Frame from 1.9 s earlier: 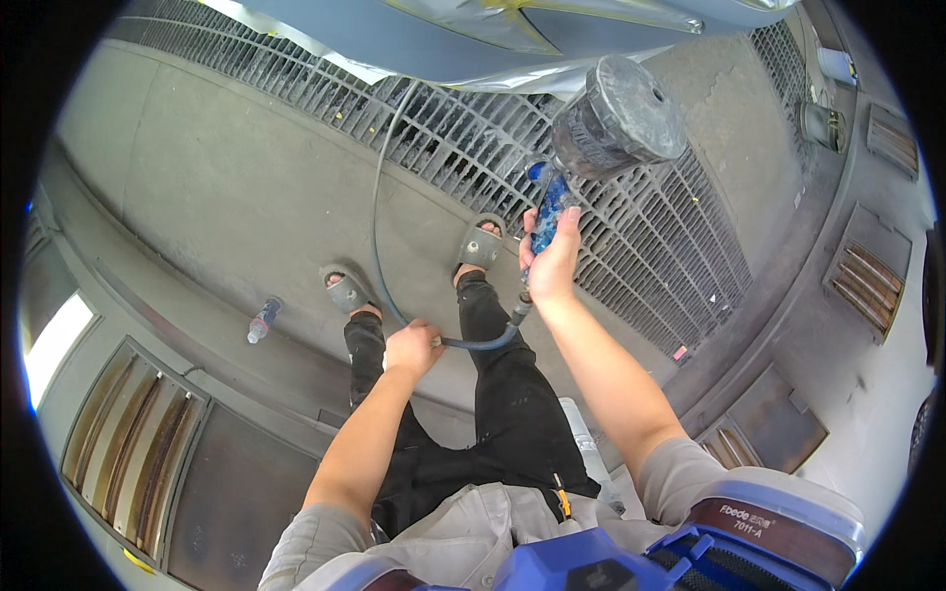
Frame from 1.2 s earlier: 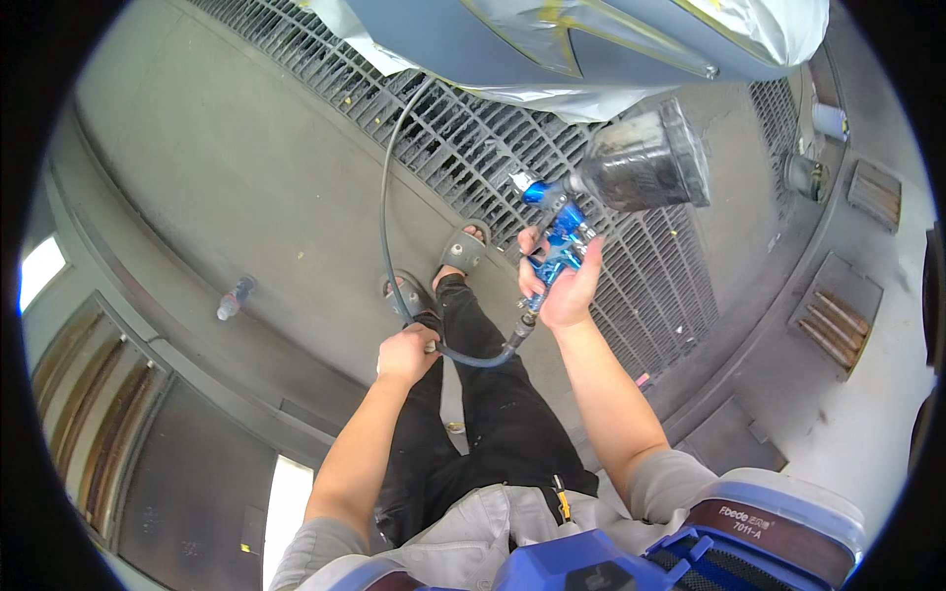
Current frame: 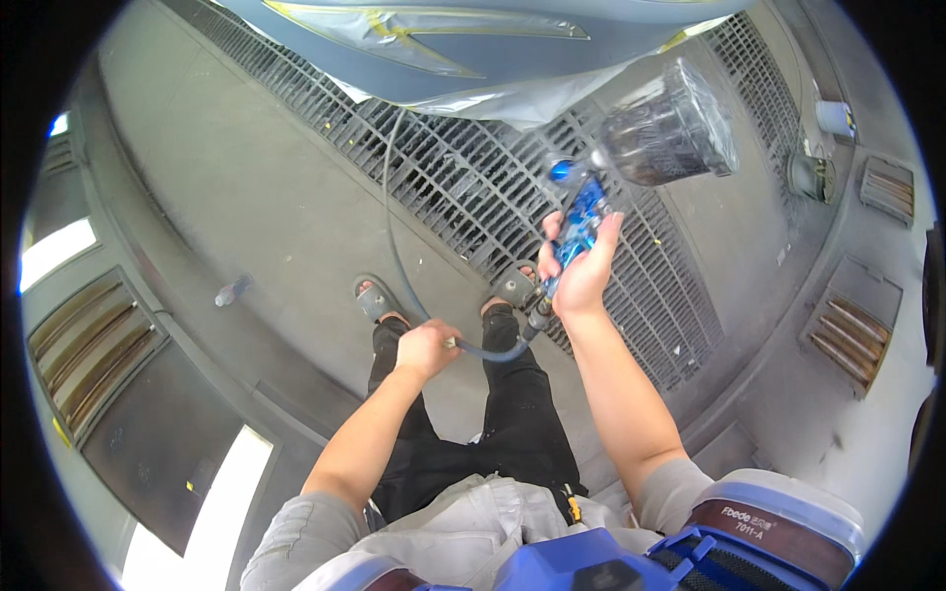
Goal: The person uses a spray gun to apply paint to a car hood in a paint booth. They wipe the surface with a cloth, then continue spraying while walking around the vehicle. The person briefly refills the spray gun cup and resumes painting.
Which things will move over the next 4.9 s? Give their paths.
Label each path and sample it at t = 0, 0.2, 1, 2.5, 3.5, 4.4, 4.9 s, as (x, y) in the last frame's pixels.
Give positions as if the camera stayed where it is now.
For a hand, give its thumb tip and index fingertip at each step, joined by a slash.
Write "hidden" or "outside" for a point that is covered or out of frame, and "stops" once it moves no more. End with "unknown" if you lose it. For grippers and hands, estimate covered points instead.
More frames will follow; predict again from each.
blue spray gun with paint cup: (594, 185) (619, 176) (723, 168) (732, 199) (818, 171) (754, 143) (803, 145)
grey air hose: (494, 356) (524, 350) (577, 324) (551, 327) (627, 304) (631, 293) (670, 263)
round grey paint cup lid: (704, 115) (719, 99) (813, 134) (802, 181) (881, 168) (788, 118) (832, 137)
small beige wiping cloth: hidden hidden hidden hidden hidden (586, 347) (652, 328)
left hand: (459, 349)/(456, 339) (491, 353)/(487, 343) (537, 335)/(532, 322) (524, 315)/(522, 301) (578, 300)/(577, 286) (602, 309)/(592, 300) (658, 288)/(646, 279)
right hand: (620, 213)/(560, 210) (654, 205)/(585, 211) (739, 194)/(685, 185) (744, 223)/(700, 217) (827, 195)/(793, 184) (764, 156)/(739, 158) (811, 159)/(789, 152)

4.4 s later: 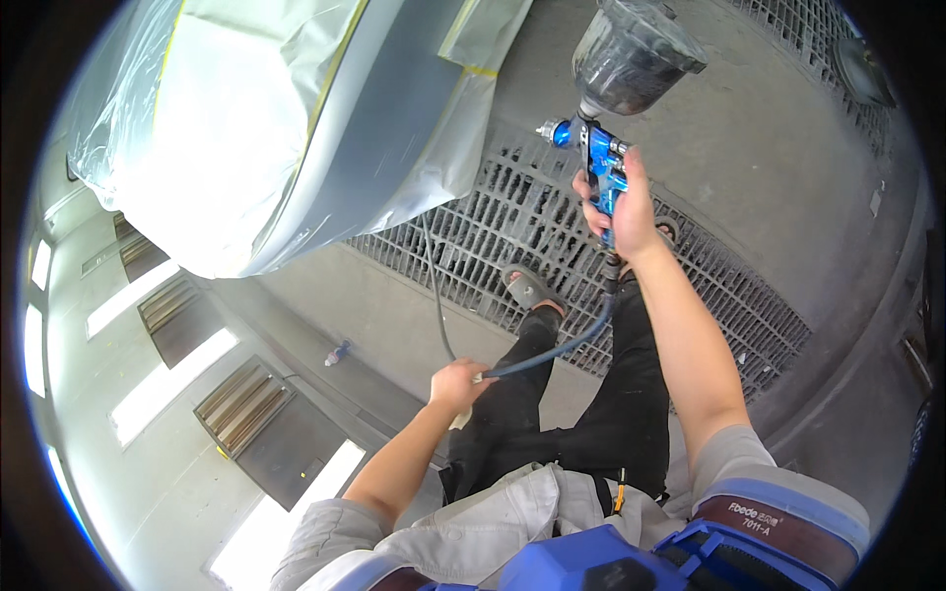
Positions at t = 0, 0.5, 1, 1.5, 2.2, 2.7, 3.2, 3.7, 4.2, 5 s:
blue spray gun with paint cup: (602, 136) (707, 65) (761, 37) outside hidden hidden hidden hidden hidden hidden
grey air hose: (547, 356) (585, 320) (608, 312) (689, 270) (704, 147) (750, 122) (764, 68) (763, 47) (746, 1) hidden
round grey paint cup lid: (659, 30) outside hidden hidden hidden hidden hidden hidden hidden hidden
small beige wiping cloth: (460, 418) (500, 412) (502, 397) hidden hidden hidden (772, 163) hidden hidden hidden
left hand: (489, 383)/(485, 374) (531, 366)/(525, 355) (531, 341)/(526, 330) (609, 301)/(601, 288) (657, 208)/(638, 205) (743, 180)/(722, 180) (757, 103)/(736, 104) (738, 66)/(715, 72) (731, 11)/(715, 15) outside
right hand: (630, 146)/(580, 180) (737, 88)/(672, 108) (803, 80)/(728, 90) unknown

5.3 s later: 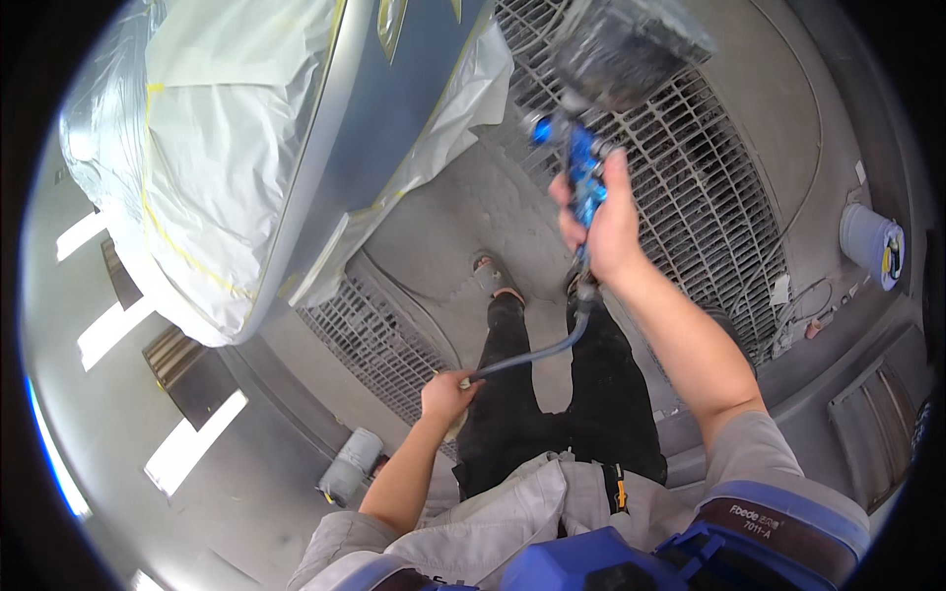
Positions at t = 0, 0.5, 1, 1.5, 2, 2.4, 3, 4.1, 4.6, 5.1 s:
blue spray gun with paint cup: (584, 136) (564, 154) (530, 165) (582, 133) (629, 86) (635, 14) outside hidden outside outside
grey air hose: (532, 356) (540, 358) (533, 360) (546, 337) (575, 320) (584, 247) (638, 243) (762, 124) (754, 40) (736, 17)
round grey paint cup lid: (665, 21) (589, 53) (525, 66) (619, 35) outside outside hidden hidden hidden outside
small beige wiping cloth: (455, 426) (469, 439) (471, 425) (472, 408) (475, 390) (497, 360) hidden hidden hidden hidden
left hand: (482, 384)/(474, 377) (487, 394)/(481, 387) (488, 391)/(480, 385) (491, 364)/(480, 357) (510, 340)/(499, 332) (526, 308)/(514, 302) (572, 277)/(559, 275) (741, 172)/(726, 168) (739, 84)/(724, 86) (737, 50)/(726, 56)
right hand: (616, 151)/(559, 186) (586, 169)/(549, 198) (552, 167)/(523, 200) (611, 130)/(572, 162) (662, 86)/(614, 115) (658, 14)/(619, 43) outside unknown

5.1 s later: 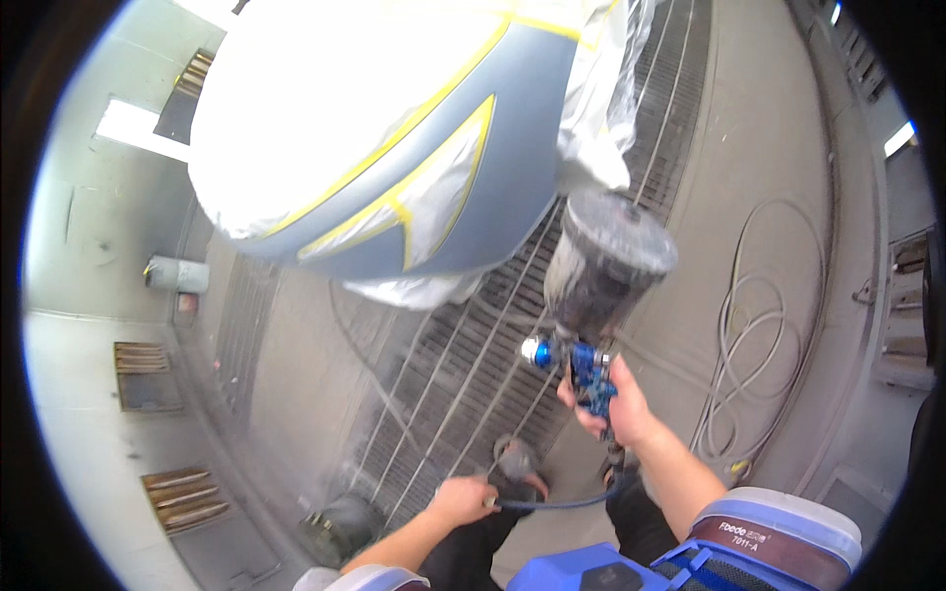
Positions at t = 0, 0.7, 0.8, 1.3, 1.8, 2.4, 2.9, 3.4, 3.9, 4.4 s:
blue spray gun with paint cup: (585, 343) (587, 304) (630, 262) (634, 285) (592, 302) (578, 315) (606, 304) (649, 276) (650, 285) (665, 297)
grey air hose: (553, 505) (593, 407) (601, 370) (607, 370) (592, 383) (590, 406) (591, 408) (605, 394) (600, 408) (644, 385)
round grey paint cup lid: (621, 230) (631, 193) (775, 177) (808, 267) (661, 232) (590, 228) (630, 222) (709, 213) (712, 200) (700, 208)
left hand: (496, 510)/(491, 499) (534, 431)/(532, 416) (541, 415)/(540, 401) (545, 415)/(542, 402) (533, 422)/(528, 408) (529, 425)/(524, 410) (533, 421)/(528, 409) (550, 409)/(545, 401) (548, 425)/(546, 411) (581, 404)/(587, 389)
right hand: (621, 347)/(563, 379) (628, 303)/(577, 322) (671, 273)/(597, 290) (679, 309)/(606, 298) (617, 319)/(580, 312) (605, 317)/(578, 332) (632, 303)/(604, 325) (675, 274)/(642, 291) (683, 281)/(639, 312) (698, 302)/(658, 307)

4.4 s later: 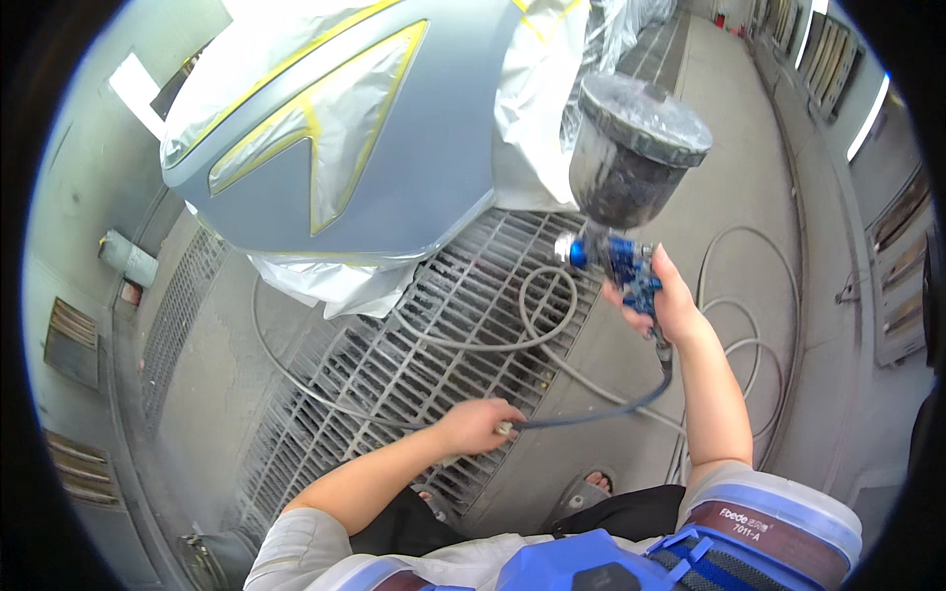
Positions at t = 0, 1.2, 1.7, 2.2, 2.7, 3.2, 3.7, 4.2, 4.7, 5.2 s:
blue spray gun with paint cup: (618, 244) (641, 178) (616, 202) (587, 266) (546, 422) (431, 444) (427, 465) (447, 447) (444, 497) (449, 421)
grey air hose: (597, 415) (553, 422) (548, 445) (529, 477) (501, 503) (278, 427) stops
round grey paint cup lid: (645, 117) hidden (657, 138) (617, 199) (541, 347) (420, 431) (393, 460) (549, 367) (436, 452) (448, 400)
small beige wiping cloth: hidden (475, 483) (475, 469) (475, 451) (475, 429) hidden hidden hidden hidden hidden
left hand: (512, 436)/(519, 418) (527, 454)/(527, 441) (513, 463)/(511, 449) (479, 502)/(479, 492) (516, 443)/(481, 382) (475, 441)/(423, 376) (461, 468)/(443, 409) (461, 484)/(436, 404) (479, 470)/(463, 402) (485, 424)/(449, 366)
right hand: (663, 238)/(610, 268) (661, 178)/(624, 189) (634, 204)/(606, 222) (609, 281)/(569, 304) (520, 435)/(515, 405) (427, 461)/(416, 363) (402, 489)/(345, 444) (601, 330)/(528, 292) (446, 494)/(390, 445) (428, 424)/(428, 361)

